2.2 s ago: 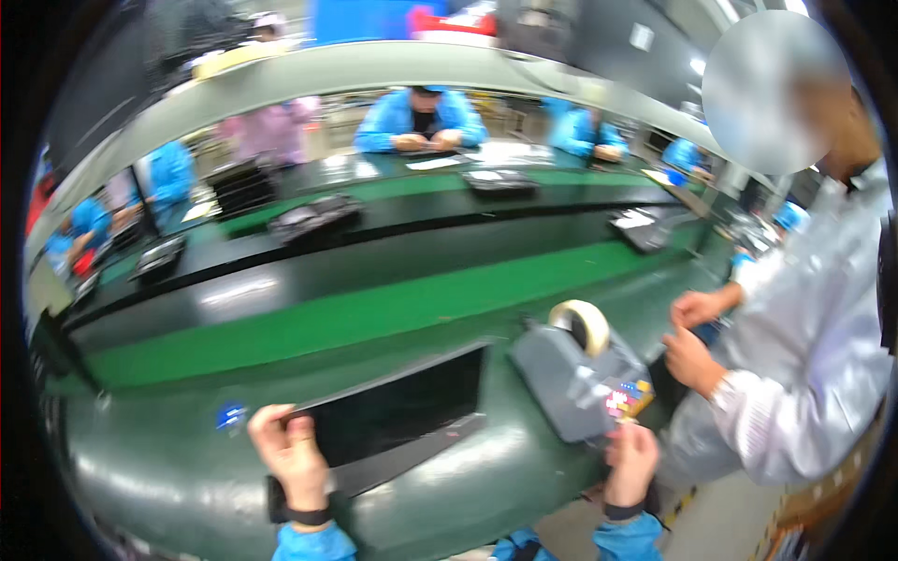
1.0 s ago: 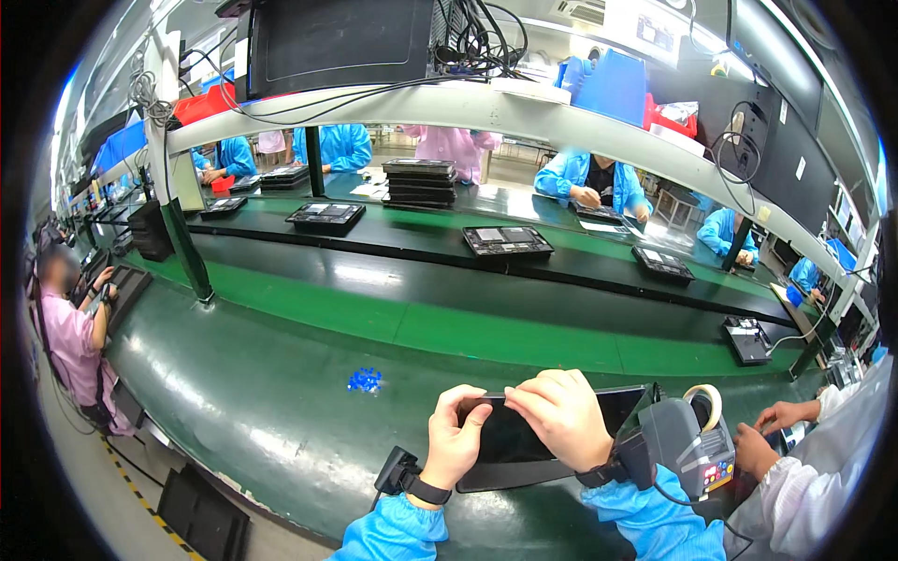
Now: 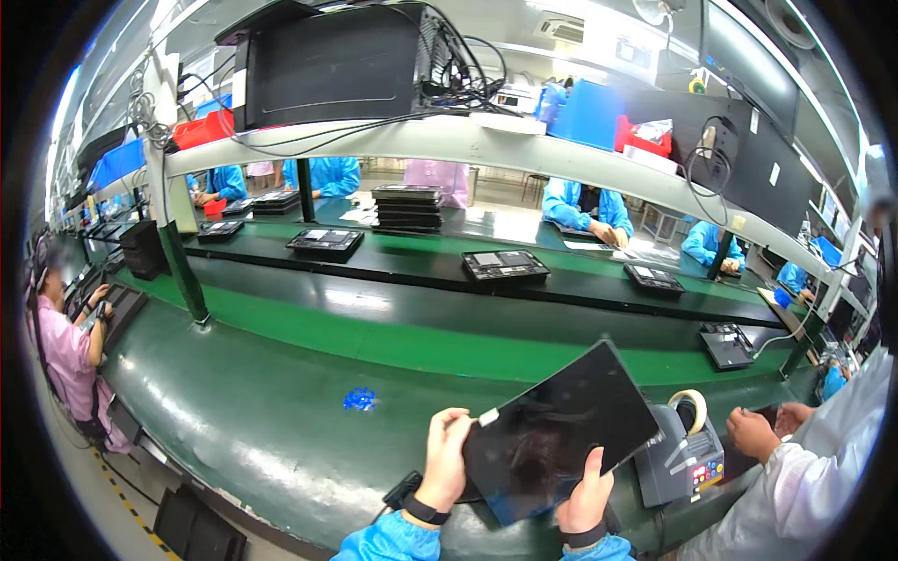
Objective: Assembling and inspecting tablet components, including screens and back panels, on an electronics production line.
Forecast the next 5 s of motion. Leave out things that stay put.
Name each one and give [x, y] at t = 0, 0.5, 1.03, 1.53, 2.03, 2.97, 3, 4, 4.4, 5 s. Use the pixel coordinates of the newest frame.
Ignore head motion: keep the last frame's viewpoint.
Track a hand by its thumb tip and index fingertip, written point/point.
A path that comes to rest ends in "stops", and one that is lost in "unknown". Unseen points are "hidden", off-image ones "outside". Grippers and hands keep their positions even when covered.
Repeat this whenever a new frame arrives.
black Acer tablet: [558, 432] [556, 482] [662, 425] [608, 449] [595, 450] [599, 468] [596, 466] [489, 325] [480, 316] [480, 316]
dark grey foam pad: [473, 491] [473, 491] [473, 491] [473, 491] [473, 491] [473, 491] [473, 491] [473, 491] [473, 491] [416, 467]
small piece of masking tape: [488, 417] [473, 537] [474, 531] [472, 537] [476, 536] [473, 538] [475, 537] [465, 353] stops
small piece of masking tape: hidden hidden [690, 502] [608, 465] [593, 455] [592, 455] [589, 451] hidden hidden hidden
left hand: [461, 418]/[460, 411] [513, 449]/[520, 438] [502, 443]/[508, 439] [507, 449]/[512, 442] [510, 446]/[517, 442] [506, 447]/[512, 438] [505, 447]/[511, 437] [400, 326]/[414, 317] [433, 348]/[438, 359] [338, 473]/[351, 467]
right hand: [602, 453]/[597, 435] [593, 481]/[584, 486] [699, 512]/[683, 517] [617, 467]/[620, 473] [594, 455]/[607, 464] [595, 455]/[579, 456] [598, 455]/[583, 456] [582, 430]/[572, 439] [572, 438]/[576, 437] [559, 455]/[553, 448]

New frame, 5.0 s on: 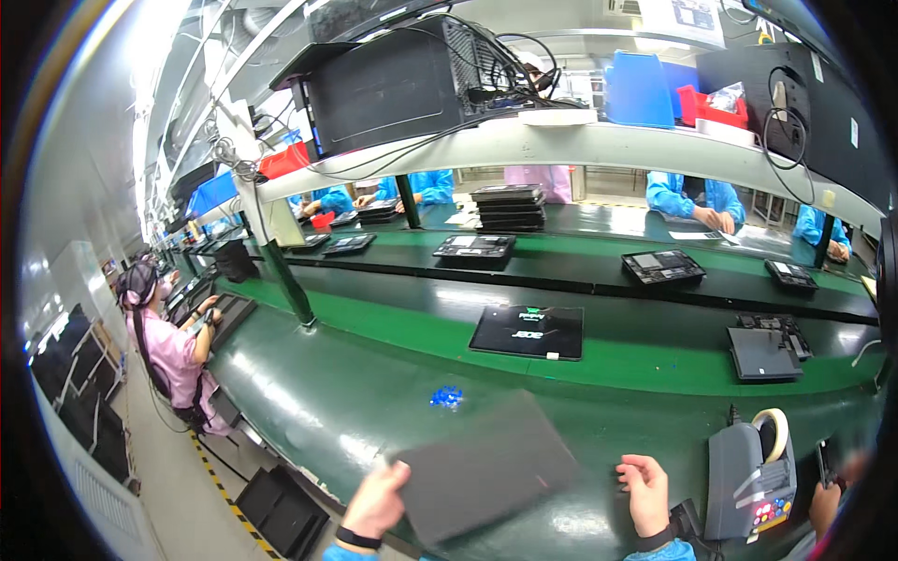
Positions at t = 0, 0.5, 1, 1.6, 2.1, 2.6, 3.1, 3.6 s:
dark grey foam pad: [484, 467] [356, 393] [368, 383] stops
left hand: [405, 464]/[422, 461] [318, 403]/[319, 407] [348, 379]/[347, 368] [494, 414]/[500, 411] [512, 424]/[519, 424] [510, 427]/[517, 428] [506, 427]/[513, 426] unknown
right hand: [629, 468]/[625, 460] [648, 462]/[646, 453] [618, 461]/[618, 454] [604, 466]/[606, 461] [599, 457]/[599, 458] [598, 438]/[599, 451] [594, 441]/[598, 457] [596, 442]/[599, 459]

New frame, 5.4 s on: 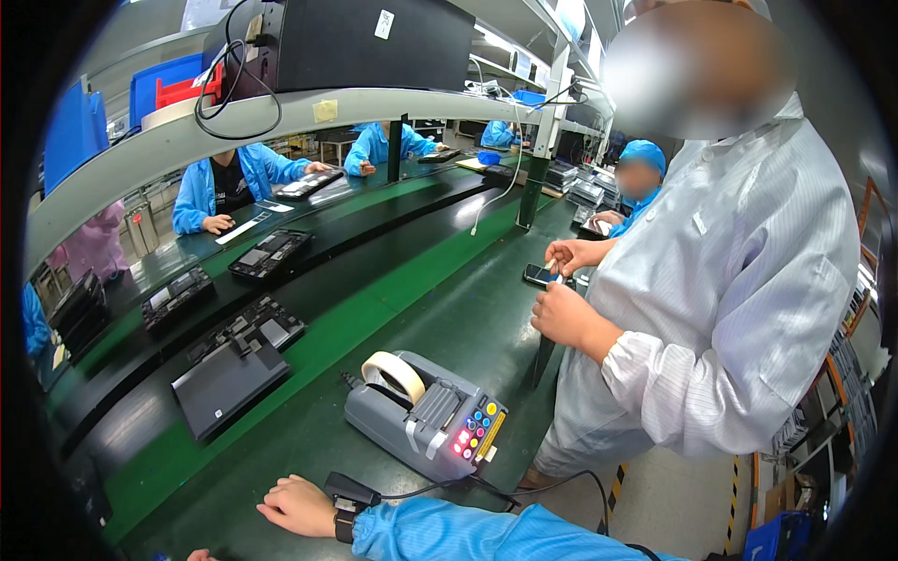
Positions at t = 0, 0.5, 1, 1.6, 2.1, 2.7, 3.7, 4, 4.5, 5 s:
tablet screen panel with silver back: [230, 387] [230, 387] [230, 387] [230, 387] [144, 432] hidden outside outside hidden hidden
tablet back housing with circuit boards: [254, 331] [254, 331] [254, 331] [254, 331] [177, 373] [170, 436] outside stops
right hand: [263, 506]/[283, 515] [264, 505]/[285, 513] [266, 504]/[287, 512] [266, 395]/[279, 380] [239, 347]/[265, 351] [249, 412]/[250, 429] outside outside [298, 494]/[284, 490] [304, 519]/[290, 517]

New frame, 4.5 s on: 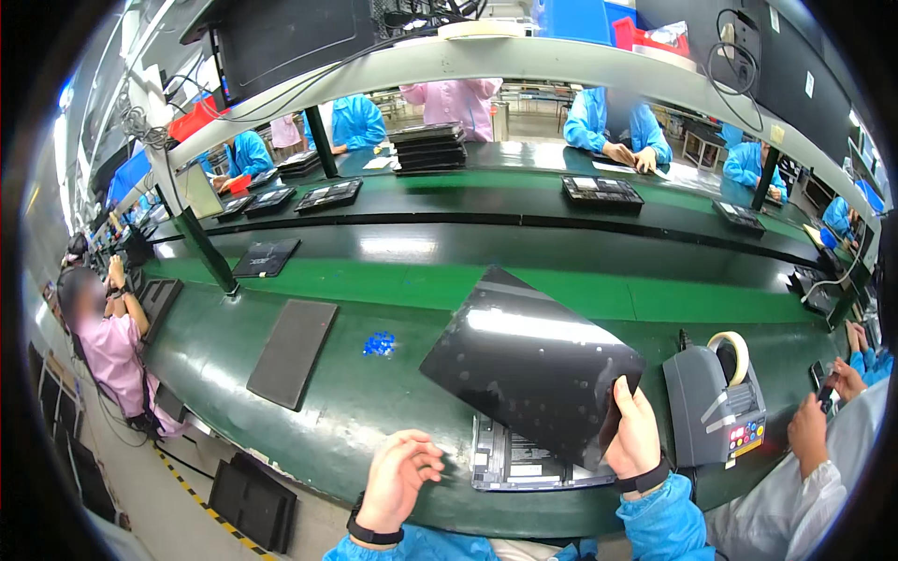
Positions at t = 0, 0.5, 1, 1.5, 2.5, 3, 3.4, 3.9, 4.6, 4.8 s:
tablet screen panel with silver back: [533, 365] [535, 364] [557, 395] [535, 392] [556, 388] [561, 431] [561, 432] [557, 434] [574, 442] [567, 448]
left hand: [408, 441]/[421, 437] [510, 394]/[520, 382] [523, 362]/[528, 375] [453, 374]/[493, 382] [491, 381]/[497, 381] [493, 443]/[467, 453] [492, 443]/[466, 458] [490, 425]/[468, 440] [486, 451]/[457, 456] [484, 460]/[469, 432]
right hand: [624, 379]/[611, 370] [599, 401]/[585, 392] [646, 389]/[620, 391] [622, 395]/[604, 390] [654, 398]/[637, 384] [644, 424]/[642, 424] [636, 425]/[637, 428] [626, 420]/[643, 425] [667, 430]/[669, 421] [661, 435]/[665, 426]

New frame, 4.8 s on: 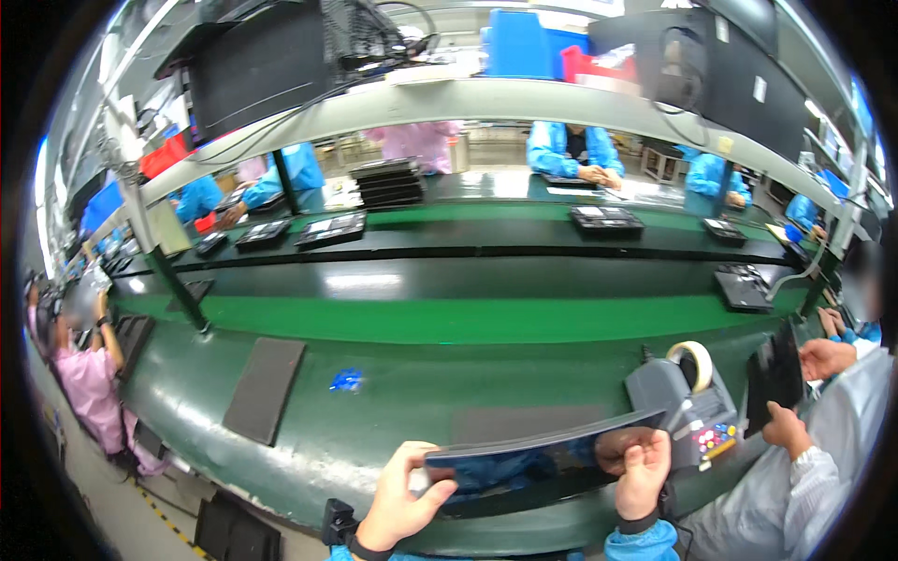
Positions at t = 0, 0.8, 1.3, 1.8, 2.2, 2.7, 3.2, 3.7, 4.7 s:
tablet screen panel with silver back: [540, 467] [526, 450] [518, 429] [521, 431] [509, 420] [508, 415] [510, 412] [449, 451] [493, 502]
left hand: [454, 482]/[438, 457] [390, 448]/[378, 427] [373, 425]/[362, 406] [419, 415]/[414, 398] [415, 414]/[417, 402] [424, 418]/[431, 410] [417, 412]/[419, 402] [340, 436]/[327, 420] [415, 484]/[399, 462]
right hand: [629, 446]/[633, 438] [570, 459]/[572, 446] [558, 473]/[551, 467] [570, 476]/[574, 457] [525, 484]/[550, 438] [515, 481]/[550, 412] [519, 481]/[547, 420] [629, 461]/[632, 451] [727, 459]/[726, 463]

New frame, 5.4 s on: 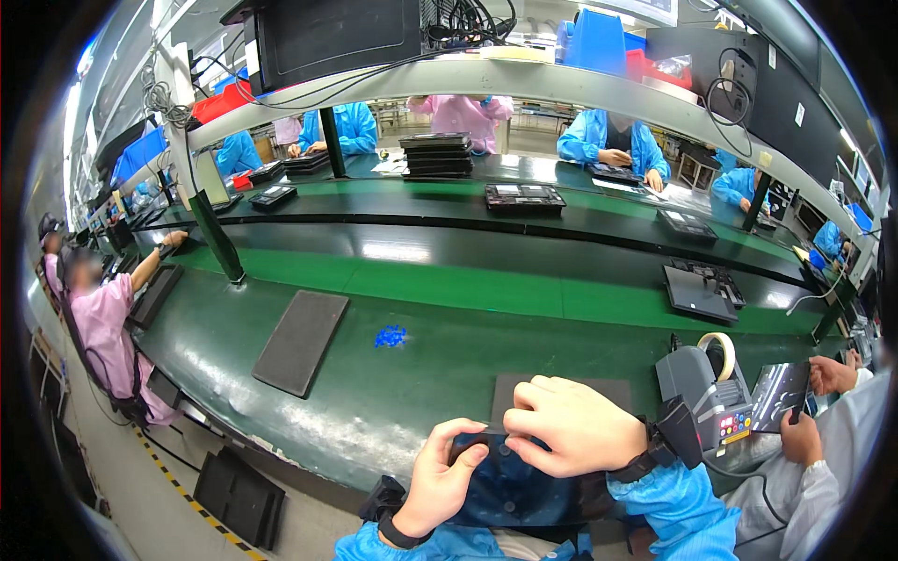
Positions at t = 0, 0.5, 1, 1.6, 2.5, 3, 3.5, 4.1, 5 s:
tablet screen panel with silver back: [526, 484] [527, 470] [528, 470] [522, 418] [525, 455] [513, 467] [515, 472] [511, 473] [518, 469]
small piece of masking tape: [501, 433] [508, 422] [500, 427] [446, 385] hidden hidden hidden hidden hidden
small piece of masking tape: hidden hidden hidden hidden [732, 448] [725, 455] [632, 435] [592, 426] [592, 417]
left hand: [484, 448]/[476, 425] [476, 440]/[467, 418] [475, 443]/[466, 420] [426, 404]/[407, 376] [480, 417]/[488, 425] [472, 416]/[479, 425] [471, 426]/[474, 430] [469, 430]/[475, 426] [458, 432]/[459, 434]
right hand: [516, 445]/[528, 431] [532, 421]/[542, 412] [509, 435]/[509, 423] [539, 536]/[542, 538] [569, 486]/[558, 484] [724, 455]/[714, 456] [614, 442]/[617, 448] [576, 431]/[584, 430] [570, 428]/[573, 428]

